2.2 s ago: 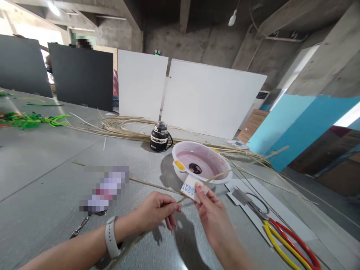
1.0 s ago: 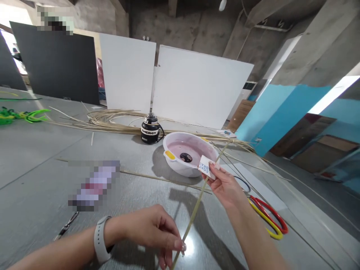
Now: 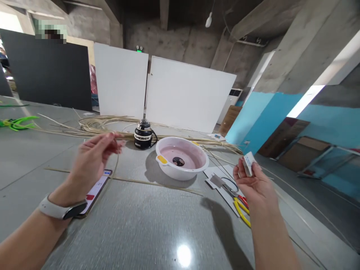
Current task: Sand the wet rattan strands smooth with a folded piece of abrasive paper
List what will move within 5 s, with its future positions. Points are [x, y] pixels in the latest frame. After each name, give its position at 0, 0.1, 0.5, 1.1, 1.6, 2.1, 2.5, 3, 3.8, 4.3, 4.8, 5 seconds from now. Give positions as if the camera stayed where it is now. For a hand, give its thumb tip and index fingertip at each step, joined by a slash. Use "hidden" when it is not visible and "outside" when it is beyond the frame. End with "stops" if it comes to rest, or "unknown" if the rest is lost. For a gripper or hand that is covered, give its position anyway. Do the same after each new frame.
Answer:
folded white abrasive paper: [249, 164] [263, 162] [215, 181] [170, 162] [178, 158] [173, 165] [171, 165] [169, 166] [167, 169] [225, 157] [255, 156] [198, 153]
thin rattan strand: [117, 154] [105, 131] [124, 144] [113, 137] [151, 166] [152, 166] [152, 168] [155, 177] [157, 182] [148, 178] [122, 164] [133, 160]
left hand: [114, 136]/[117, 140] [105, 123]/[106, 126] [133, 141]/[132, 143] [125, 134]/[118, 137] [159, 164]/[154, 163] [157, 164]/[153, 164] [155, 164]/[153, 164] [163, 176]/[161, 175] [165, 179]/[164, 191] [147, 178]/[145, 193] [127, 163]/[123, 165] [143, 154]/[148, 160]
right hand: [254, 166]/[255, 163] [263, 163]/[264, 159] [226, 168]/[219, 170] [180, 158]/[176, 158] [187, 154]/[183, 154] [182, 160]/[177, 160] [181, 160]/[175, 161] [176, 163]/[170, 163] [171, 164]/[167, 166] [230, 159]/[233, 157] [258, 160]/[255, 154] [201, 150]/[197, 147]

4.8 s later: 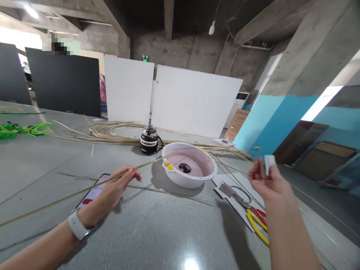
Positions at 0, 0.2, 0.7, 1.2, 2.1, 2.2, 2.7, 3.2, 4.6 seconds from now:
folded white abrasive paper: [268, 164] [206, 161] [179, 170] [185, 168] [284, 180] [239, 180] [170, 187] [167, 194] [268, 197]
thin rattan strand: [129, 171] [140, 168] [150, 178] [155, 192] [118, 188] [124, 182] [141, 196] [150, 212] [111, 219]
left hand: [134, 170]/[131, 172] [150, 162]/[154, 167] [159, 173]/[161, 180] [162, 188]/[163, 199] [136, 182]/[135, 192] [141, 175]/[143, 184] [153, 189]/[155, 197] [163, 206]/[161, 220] [112, 211]/[103, 224]
right hand: [272, 169]/[268, 162] [208, 157]/[204, 155] [182, 166]/[178, 166] [187, 167]/[190, 166] [276, 186]/[280, 180] [242, 181]/[240, 179] [180, 183]/[175, 181] [169, 197]/[165, 195] [264, 204]/[267, 200]

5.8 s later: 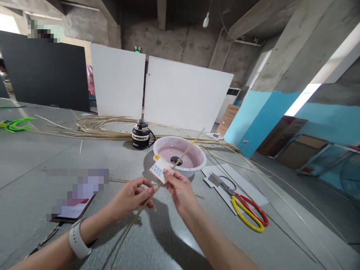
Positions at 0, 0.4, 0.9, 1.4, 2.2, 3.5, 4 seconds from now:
folded white abrasive paper: [161, 170] [154, 178] [209, 163] [236, 163] [214, 178] [156, 178] [161, 176]
thin rattan strand: [152, 195] [149, 191] [126, 214] [84, 185] [109, 147] [131, 177] [145, 187]
left hand: [157, 189]/[153, 194] [156, 192]/[153, 203] [129, 217]/[121, 230] [85, 146]/[84, 152] [116, 147]/[116, 147] [137, 175]/[137, 174] [147, 187]/[148, 188]
right hand: [165, 169]/[163, 168] [161, 176]/[160, 178] [205, 166]/[209, 165] [238, 168]/[238, 165] [224, 177]/[219, 174] [163, 177]/[161, 175] [160, 182]/[160, 179]

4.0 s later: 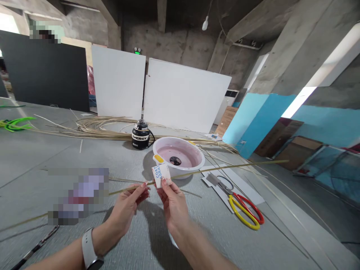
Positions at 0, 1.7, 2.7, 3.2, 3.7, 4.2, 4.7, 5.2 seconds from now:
folded white abrasive paper: [161, 175] [187, 180] [171, 185] [165, 182] [162, 186] [160, 188] [167, 183] [167, 183]
thin rattan strand: [145, 185] [133, 178] [120, 167] [120, 159] [120, 159] [120, 159] [129, 171] [127, 172]
thin rattan strand: [124, 180] [124, 180] [119, 167] [114, 157] [114, 157] [114, 157] [116, 166] [113, 169]
smartphone with lanyard: [83, 195] [83, 195] [83, 195] [83, 195] [82, 184] [35, 192] stops
left hand: [147, 185]/[148, 186] [130, 169]/[129, 179] [79, 166]/[75, 166] [85, 156]/[85, 151] [87, 186]/[96, 169] [93, 175]/[98, 164] [132, 176]/[132, 172] [134, 175]/[132, 174]
right hand: [160, 180]/[160, 178] [189, 185]/[186, 183] [173, 186]/[171, 185] [167, 184]/[166, 181] [165, 186]/[162, 185] [164, 189]/[160, 187] [169, 186]/[168, 183] [169, 186]/[168, 183]

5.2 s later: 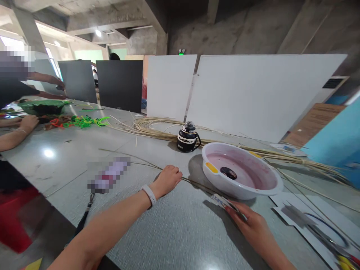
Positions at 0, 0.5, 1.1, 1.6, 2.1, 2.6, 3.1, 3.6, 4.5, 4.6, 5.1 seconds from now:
folded white abrasive paper: [221, 202] [236, 204] [333, 220] [342, 206] [352, 189] [265, 207] [224, 220] [259, 220] [270, 230] [241, 238] [228, 258]
thin rattan strand: [175, 175] [174, 177] [183, 179] [176, 175] [177, 175] [186, 180] stops
thin rattan strand: hidden outside outside outside outside [295, 219] [209, 199] [206, 191] [186, 184] [192, 202] [187, 226]
thin rattan strand: [160, 169] [161, 171] [170, 173] [161, 168] [162, 168] [163, 169] [165, 169] stops
left hand: [180, 180]/[178, 178] [178, 179]/[181, 181] [183, 180]/[188, 175] [182, 178]/[187, 175] [182, 178]/[188, 175] [205, 178]/[212, 174] [155, 156]/[159, 162] [153, 162]/[155, 166] [173, 179]/[171, 179] [181, 193]/[178, 192] [183, 224]/[184, 216]
right hand: [227, 207]/[222, 201] [241, 210]/[241, 216] [333, 215]/[332, 217] unknown

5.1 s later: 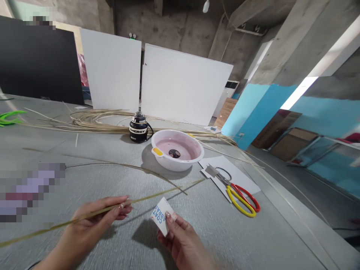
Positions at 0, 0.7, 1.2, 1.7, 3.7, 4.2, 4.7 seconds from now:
folded white abrasive paper: [162, 215] [156, 209] [160, 205] [162, 202] [174, 205] [199, 191] [217, 189]
thin rattan strand: [115, 206] [135, 217] [126, 211] [130, 228] [147, 226] [133, 230] hidden
left hand: [121, 206]/[126, 199] [133, 222]/[136, 213] [127, 211]/[129, 206] [140, 221]/[144, 225] unknown
right hand: [167, 213]/[161, 212] [163, 206]/[159, 204] [167, 205]/[161, 202] [160, 209]/[156, 210] [176, 204]/[170, 205] [199, 189]/[196, 189] [218, 187]/[218, 187]

